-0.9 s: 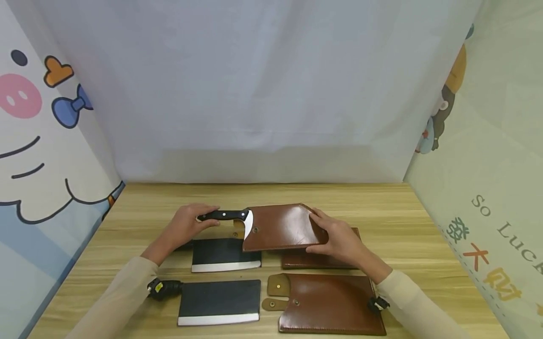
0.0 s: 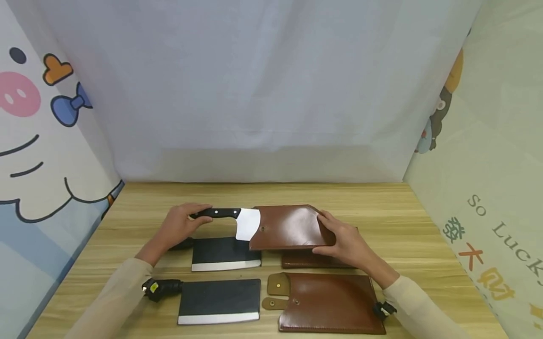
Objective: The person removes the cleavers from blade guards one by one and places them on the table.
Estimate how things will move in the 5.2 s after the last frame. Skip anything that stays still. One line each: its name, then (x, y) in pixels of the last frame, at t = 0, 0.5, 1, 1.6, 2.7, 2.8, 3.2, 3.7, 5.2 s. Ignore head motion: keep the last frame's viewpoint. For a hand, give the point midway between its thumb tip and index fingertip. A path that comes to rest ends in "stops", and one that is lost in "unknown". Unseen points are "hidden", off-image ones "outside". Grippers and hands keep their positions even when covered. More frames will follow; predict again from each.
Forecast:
silver cleaver with black riveted handle: (239, 219) (238, 220) (235, 219) (232, 217) (228, 217) (227, 216) (221, 212) stops
brown leather blade guard with angled corner: (290, 227) (294, 227) (295, 226) (298, 224) (307, 226) (308, 226) (314, 223) (317, 210) (303, 202)
left hand: (213, 210) (206, 210) (202, 209) (196, 207) (187, 206) (185, 206) (178, 203) (176, 199) (182, 204)

